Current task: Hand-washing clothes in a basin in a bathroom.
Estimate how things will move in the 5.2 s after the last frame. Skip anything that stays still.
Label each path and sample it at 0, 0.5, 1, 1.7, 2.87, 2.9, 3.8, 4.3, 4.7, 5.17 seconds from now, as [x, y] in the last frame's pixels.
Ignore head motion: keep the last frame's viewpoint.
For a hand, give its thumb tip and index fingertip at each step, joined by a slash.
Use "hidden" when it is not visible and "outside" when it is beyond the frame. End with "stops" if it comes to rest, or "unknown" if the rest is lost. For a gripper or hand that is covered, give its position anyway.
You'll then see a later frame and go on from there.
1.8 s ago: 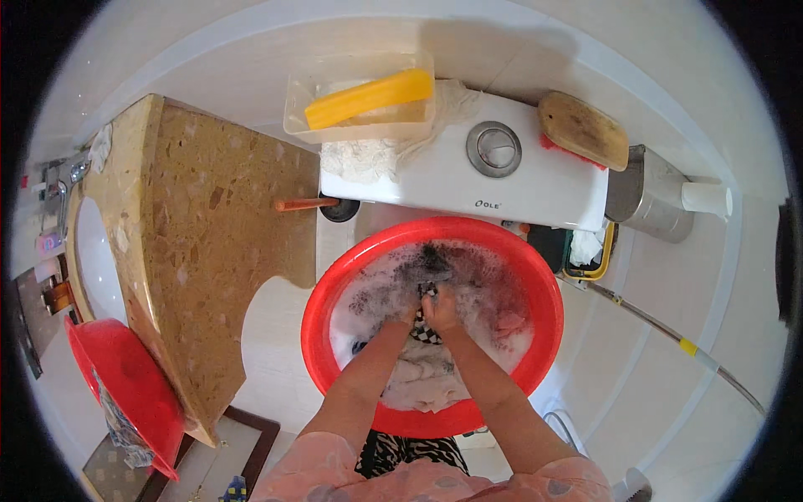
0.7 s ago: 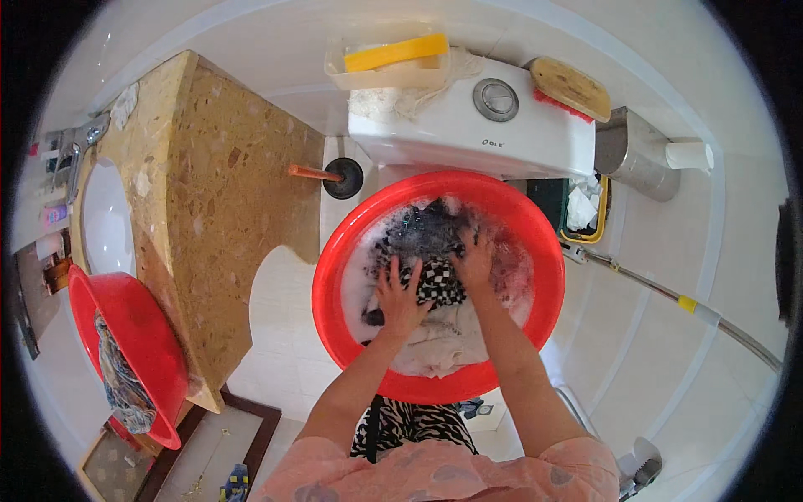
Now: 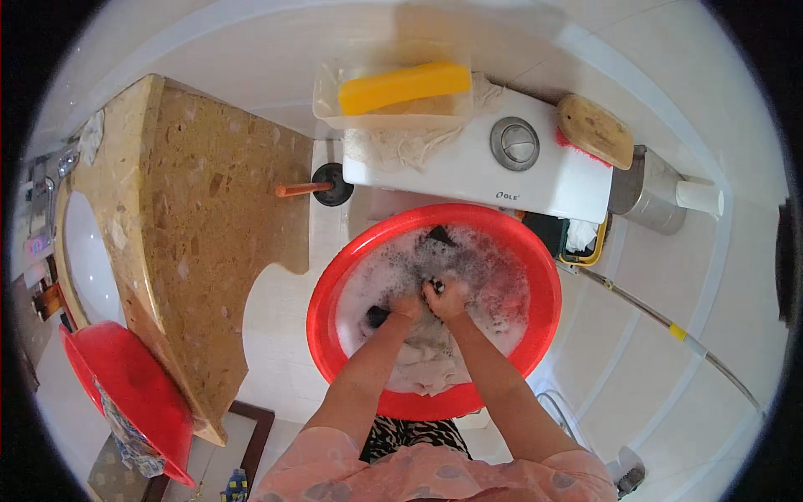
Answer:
black-and-white checkered garment: [433, 289] [423, 285] [425, 304] [440, 288] [439, 294] [436, 292] [431, 285] [499, 367] [436, 301] [387, 279]
left hand: [422, 290]/[417, 280] [411, 291]/[400, 280] [411, 354]/[428, 328] [411, 304]/[410, 285] [388, 320]/[402, 299] [395, 315]/[409, 293] [371, 302]/[368, 289] [414, 310]/[410, 290] [372, 317]/[360, 286] [401, 290]/[394, 264]
right hand: [425, 286]/[435, 279] [426, 253]/[440, 241] [437, 292]/[441, 260] [422, 308]/[430, 299] [490, 282]/[492, 271] [473, 279]/[482, 264] [481, 278]/[479, 273] [559, 455]/[564, 459] [494, 307]/[502, 280] [426, 271]/[432, 248]

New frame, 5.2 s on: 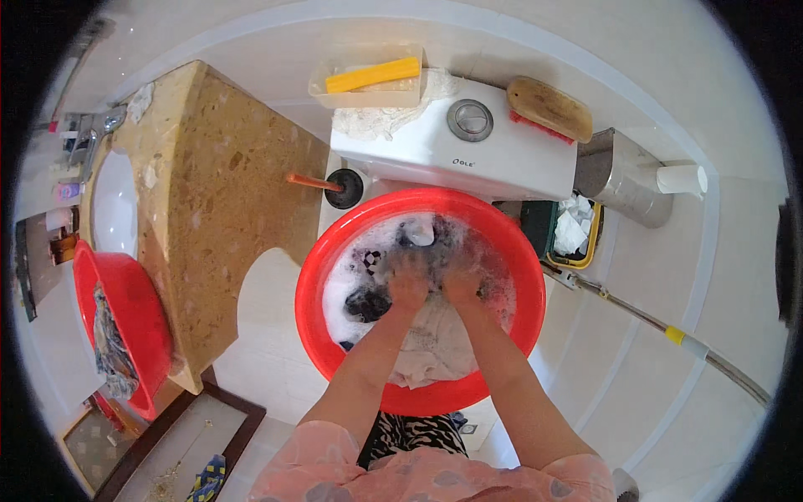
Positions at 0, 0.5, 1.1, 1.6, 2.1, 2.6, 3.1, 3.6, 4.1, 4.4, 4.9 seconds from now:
black-and-white checkered garment: [420, 264] [454, 268] [466, 327] [412, 357] [469, 297] [446, 345] [474, 333] [475, 344] [474, 325] [472, 336] [473, 354]
left hand: [432, 277]/[430, 251] [421, 264]/[419, 248] [462, 380]/[462, 355] [357, 396]/[359, 368] [436, 274]/[451, 290] [447, 272]/[470, 293] [457, 331]/[476, 341] [463, 360]/[464, 338] [467, 366]/[458, 301] [446, 369]/[459, 304] [461, 331]/[457, 308]
right hand: [459, 263]/[468, 243] [493, 277]/[499, 262] [497, 394]/[532, 344] [464, 330]/[486, 289] [466, 336]/[492, 314] [442, 411]/[454, 381] [516, 317]/[519, 291] [522, 310]/[509, 302] [473, 295]/[476, 288] [475, 329]/[480, 312] [500, 376]/[510, 373]

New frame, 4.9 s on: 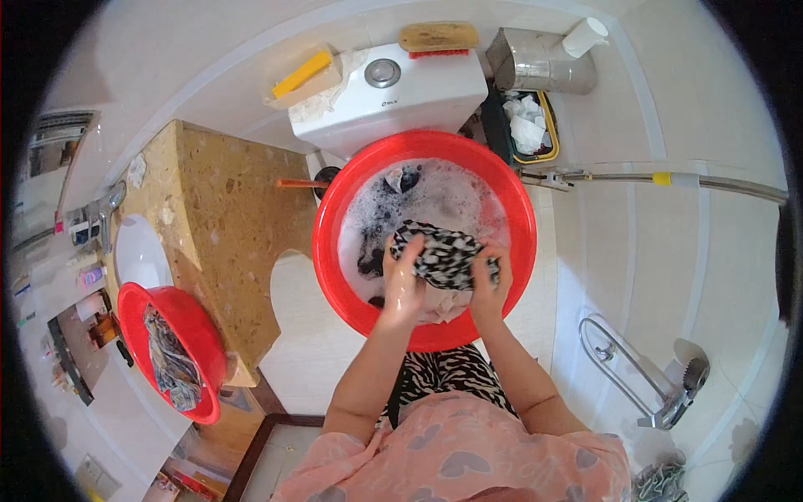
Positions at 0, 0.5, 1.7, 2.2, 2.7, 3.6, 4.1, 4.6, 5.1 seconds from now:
black-and-white checkered garment: [444, 256] [459, 268] [114, 388] [147, 354] stops
coral pink garment: hidden hidden hidden [492, 205] [466, 256] [428, 210] [403, 232] [421, 226] [413, 222]
left hand: [420, 238]/[413, 227] [481, 311]/[495, 303] [122, 415]/[125, 419] [142, 366]/[127, 372] [421, 248]/[422, 239] [421, 254]/[395, 237] [421, 247]/[398, 222] [413, 238]/[403, 234] [417, 236]/[401, 231]
right hand: [471, 260]/[479, 255] [434, 242]/[435, 254] [462, 224]/[458, 218] [479, 219]/[476, 204] [483, 265]/[485, 261] [478, 219]/[475, 208] [424, 211]/[421, 195] [404, 235]/[408, 228] [421, 196]/[428, 196]

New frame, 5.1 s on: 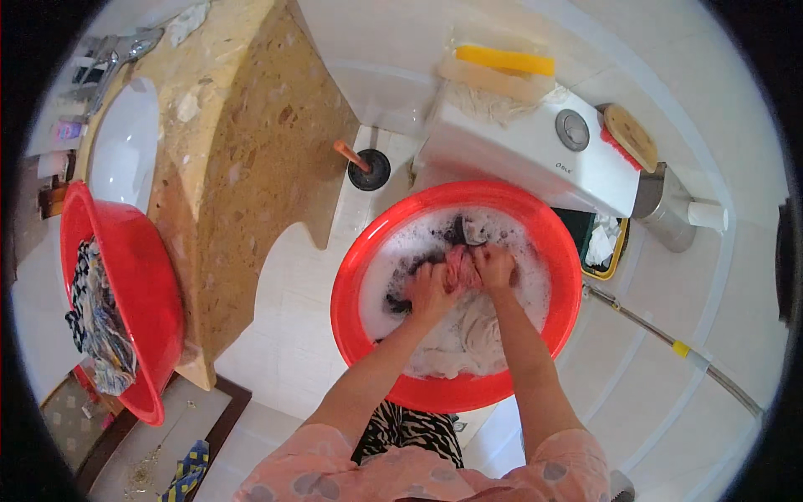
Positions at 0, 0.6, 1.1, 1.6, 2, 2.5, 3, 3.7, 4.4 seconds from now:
coral pink garment: [458, 270] [457, 302] [488, 295] [485, 295] [482, 295] [480, 293] [462, 298] [462, 298] [463, 288]
left hand: [459, 290]/[446, 276] [460, 318]/[459, 287] [461, 317]/[458, 293] [459, 319]/[454, 297] [456, 316]/[452, 294] [456, 317]/[451, 294] [465, 310]/[459, 282] [456, 299]/[449, 290] [457, 326]/[441, 314]
right hand: [479, 249]/[484, 251] [476, 275]/[493, 257] [591, 298]/[581, 290] [576, 275]/[563, 274] [585, 269]/[568, 269] [616, 288]/[605, 291] [480, 275]/[491, 264] [459, 284]/[468, 289] [492, 277]/[499, 257]

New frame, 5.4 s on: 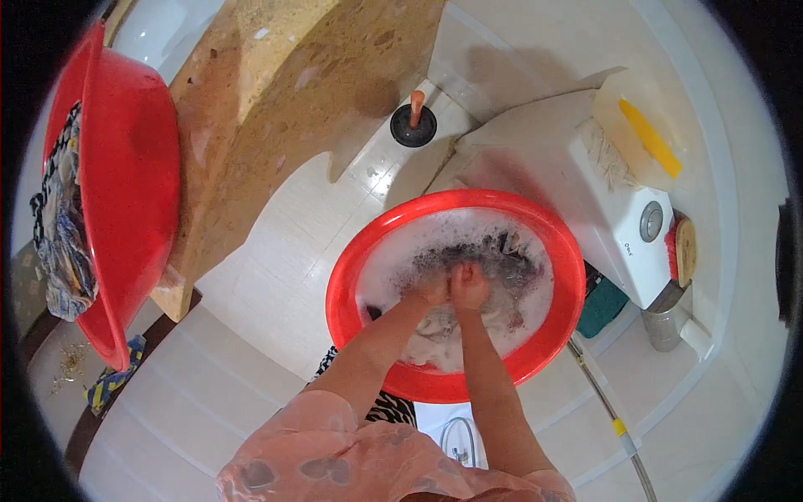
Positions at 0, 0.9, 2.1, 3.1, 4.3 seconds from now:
left hand: [458, 286]/[453, 267] [449, 336]/[457, 320] [473, 303]/[457, 281] [448, 271]/[447, 260] [458, 305]/[462, 276]
right hand: [457, 266]/[463, 270] [484, 274]/[503, 258] [519, 260]/[519, 262] [450, 281]/[461, 271] [471, 292]/[491, 281]

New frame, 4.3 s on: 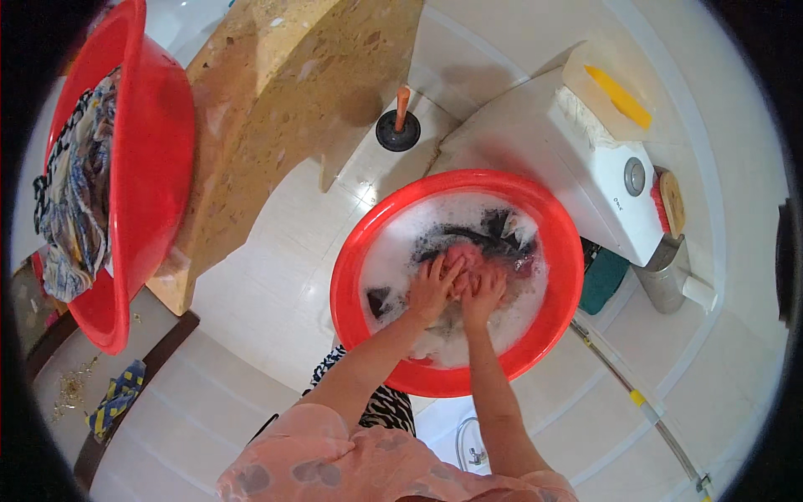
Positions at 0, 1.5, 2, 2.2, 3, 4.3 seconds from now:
coral pink garment: [468, 270] [452, 273] [467, 288] [450, 286] [485, 309] [462, 296]
left hand: [456, 294]/[456, 264] [450, 316]/[452, 295] [452, 275]/[448, 267] [448, 275]/[443, 264] [461, 300]/[446, 269] [489, 374]/[490, 336]
right hand: [467, 280]/[485, 266] [472, 263]/[491, 246] [451, 285]/[467, 277] [459, 258]/[465, 268] [514, 354]/[525, 327] [487, 296]/[507, 279]

